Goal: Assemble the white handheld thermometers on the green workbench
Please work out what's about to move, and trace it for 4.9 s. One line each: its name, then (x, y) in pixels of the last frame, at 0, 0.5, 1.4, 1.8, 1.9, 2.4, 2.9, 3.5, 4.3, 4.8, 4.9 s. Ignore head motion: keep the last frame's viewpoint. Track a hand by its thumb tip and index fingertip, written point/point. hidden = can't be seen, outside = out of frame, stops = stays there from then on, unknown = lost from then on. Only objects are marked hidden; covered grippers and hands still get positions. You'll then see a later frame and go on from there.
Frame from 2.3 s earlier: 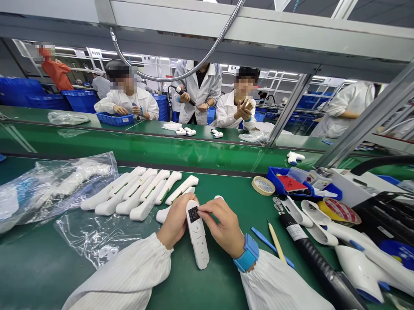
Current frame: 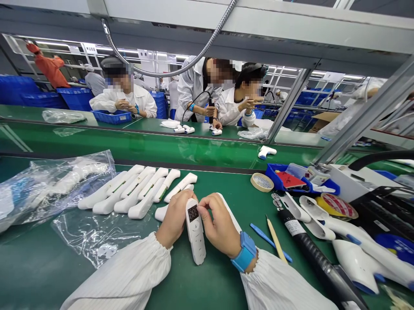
white thermometer body with dark display: (195, 231) (192, 228) (191, 221) stops
left hand: (192, 194)/(192, 206) (190, 192)/(192, 205) (185, 188)/(188, 199) (185, 188)/(188, 198) (185, 189)/(188, 198) (184, 187)/(188, 198) (183, 189)/(188, 200) stops
right hand: (202, 206)/(200, 212) (205, 215)/(202, 219) (199, 211)/(193, 207) (198, 211)/(192, 210) (198, 211)/(192, 211) (199, 210)/(193, 208) (198, 211)/(194, 217) (196, 209)/(192, 210) (197, 211)/(192, 208) (198, 208)/(193, 212) (198, 208)/(194, 213)

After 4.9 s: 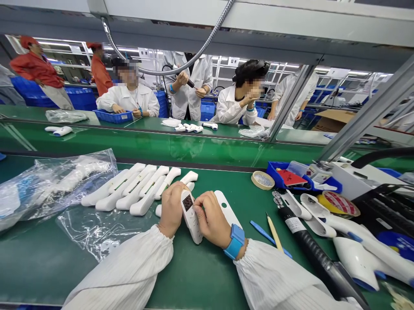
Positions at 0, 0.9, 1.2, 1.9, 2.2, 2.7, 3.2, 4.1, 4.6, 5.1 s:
left hand: (183, 185)/(188, 198) (182, 183)/(189, 198) (182, 184)/(189, 200) (184, 186)/(191, 202) (184, 185)/(191, 202) (185, 188)/(192, 202) (186, 187)/(194, 204) (184, 184)/(190, 199) (184, 183)/(189, 189) (196, 183)/(197, 192)
right hand: (198, 205)/(194, 210) (199, 209)/(201, 210) (199, 214)/(201, 218) (204, 228)/(206, 234) (206, 230)/(208, 211) (205, 222)/(200, 227) (205, 234)/(199, 239) (203, 230)/(202, 208) (200, 220)/(197, 222) (200, 214)/(199, 220)

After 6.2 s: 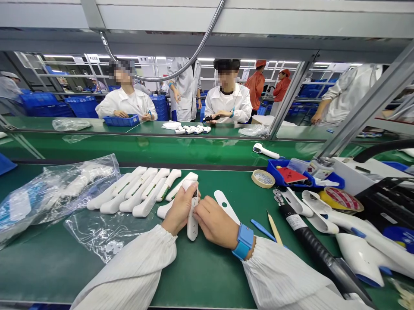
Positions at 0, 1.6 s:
white thermometer body with dark display: (193, 215) (185, 207)
left hand: (198, 181)/(197, 192) (186, 172)/(186, 180)
right hand: (196, 213)/(196, 220) (190, 229)/(185, 232)

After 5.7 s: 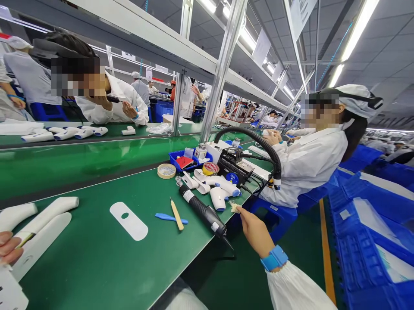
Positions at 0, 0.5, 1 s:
right hand: (242, 215)/(235, 207) (241, 208)/(242, 204) (213, 214)/(209, 214)

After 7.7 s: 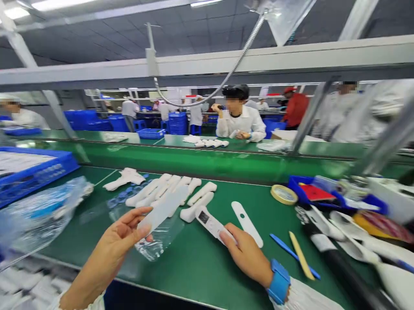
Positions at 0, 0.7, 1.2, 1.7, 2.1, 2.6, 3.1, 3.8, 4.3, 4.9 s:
white thermometer body with dark display: (215, 226) (235, 214) stops
oblong faceplate sticker with blue film: (163, 209) (231, 195) (229, 196) (226, 206) (227, 206) (234, 202) (233, 202) stops
left hand: (153, 224)/(153, 208) (229, 204)/(229, 200) (223, 186)/(221, 186) (222, 195)/(221, 190) (224, 211)/(227, 195) unknown
right hand: (221, 231)/(225, 242) (237, 187)/(233, 189) (243, 189)/(241, 189) (233, 199)/(227, 211) (240, 199)/(236, 201) (237, 204)/(236, 205) (235, 201)/(235, 206) (235, 199)/(233, 205) (233, 201)/(231, 206) (232, 201)/(231, 206)

